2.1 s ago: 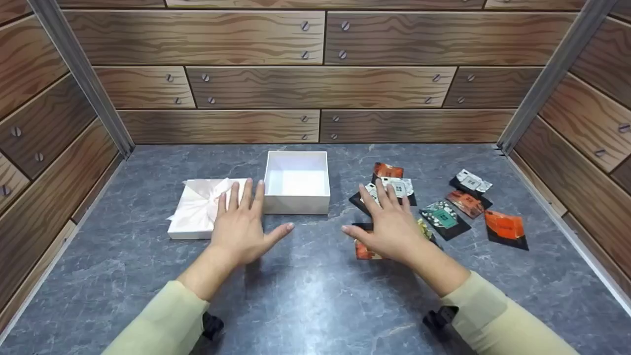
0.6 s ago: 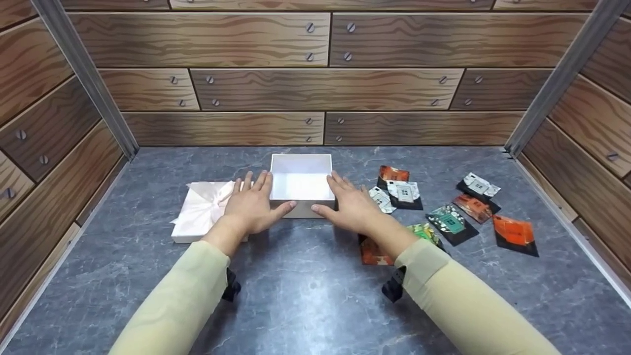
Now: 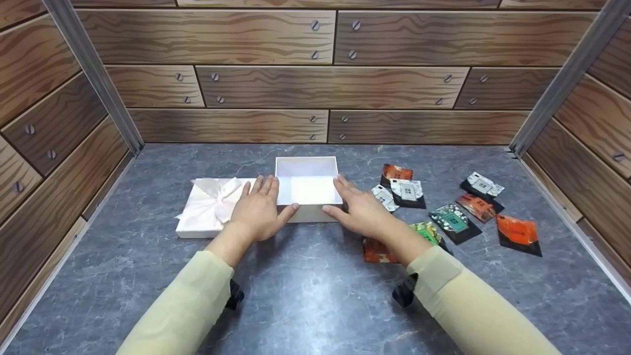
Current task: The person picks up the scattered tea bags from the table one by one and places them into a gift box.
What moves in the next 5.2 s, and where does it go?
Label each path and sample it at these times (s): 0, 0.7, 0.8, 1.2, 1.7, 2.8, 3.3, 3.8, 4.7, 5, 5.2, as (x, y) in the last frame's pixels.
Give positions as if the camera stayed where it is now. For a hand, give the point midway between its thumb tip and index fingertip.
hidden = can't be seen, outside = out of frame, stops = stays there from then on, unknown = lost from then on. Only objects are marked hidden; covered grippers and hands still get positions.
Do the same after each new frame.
open white gift box: (308, 188) (313, 202) (313, 204) (316, 210) (319, 221) (321, 229) stops
left hand: (296, 196) (301, 211) (302, 214) (305, 223) (307, 235) (309, 223) stops
right hand: (337, 197) (345, 213) (346, 215) (349, 224) (353, 235) (367, 230) (431, 203) (509, 202) (525, 232) stops

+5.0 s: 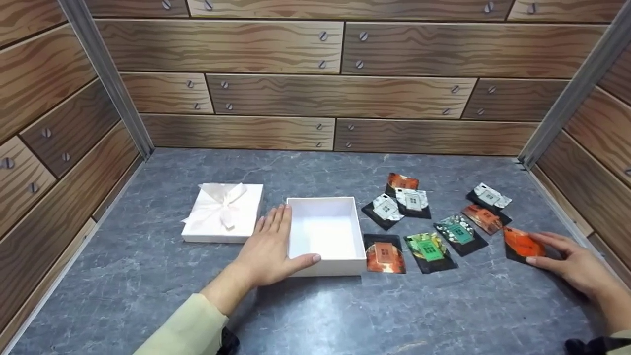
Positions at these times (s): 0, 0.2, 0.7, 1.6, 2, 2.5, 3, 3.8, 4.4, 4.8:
bright orange and black tea bag: (525, 247) (525, 246) (525, 246) (530, 247) (526, 217) (411, 194) (342, 213) (311, 232) (309, 234) (306, 233)
right hand: (532, 247) (531, 246) (532, 246) (536, 244) (533, 217) (429, 193) (358, 208) (322, 225) stops

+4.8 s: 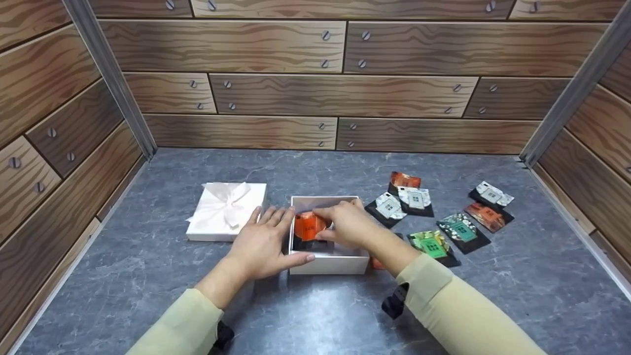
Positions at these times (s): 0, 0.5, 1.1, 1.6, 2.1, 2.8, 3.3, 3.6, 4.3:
right hand: (323, 227) (323, 230) (352, 203) (443, 181) (510, 189) (512, 201) (508, 199) stops

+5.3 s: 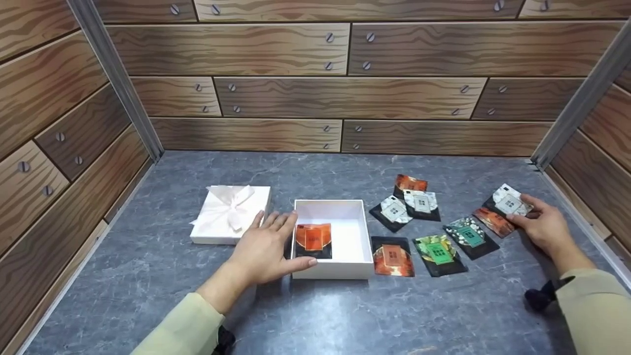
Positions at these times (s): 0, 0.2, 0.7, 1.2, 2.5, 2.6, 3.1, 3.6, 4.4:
white and black tea bag: (508, 203) (510, 205) (512, 192) (464, 169) (329, 213) (325, 218) (317, 225) (313, 231) (313, 234)
right hand: (518, 209) (520, 210) (524, 197) (481, 176) (346, 214) (340, 217) (332, 224) (329, 232) (328, 238)

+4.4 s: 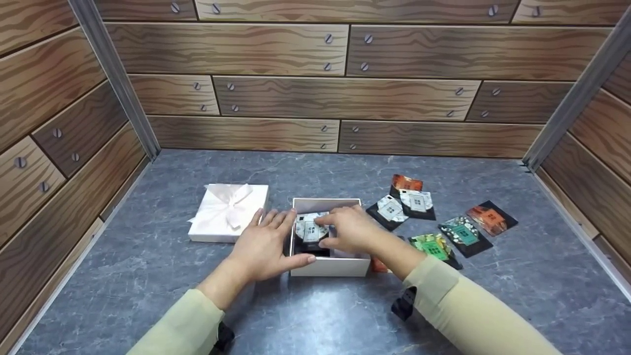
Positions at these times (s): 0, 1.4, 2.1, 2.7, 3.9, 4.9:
rust-orange patterned tea bag: (491, 218) (491, 218) (491, 218) (491, 218) (499, 217) (504, 217)
right hand: (326, 236) (441, 167) (512, 190) (513, 215) (508, 219) (507, 220)

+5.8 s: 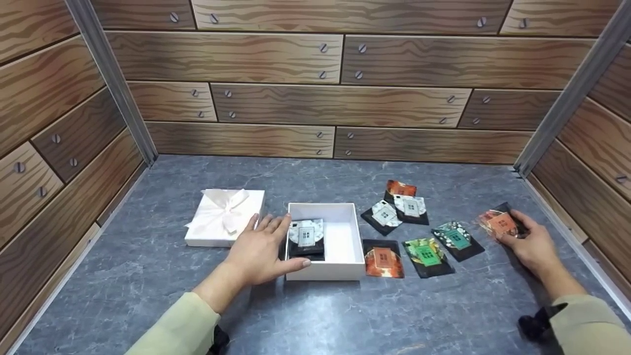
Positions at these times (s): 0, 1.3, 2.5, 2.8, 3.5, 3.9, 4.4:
rust-orange patterned tea bag: (502, 222) (494, 195) (400, 175) (379, 180) (334, 210) (322, 216) (313, 222)
right hand: (508, 225) (505, 197) (415, 182) (395, 187) (347, 212) (334, 218) (327, 223)

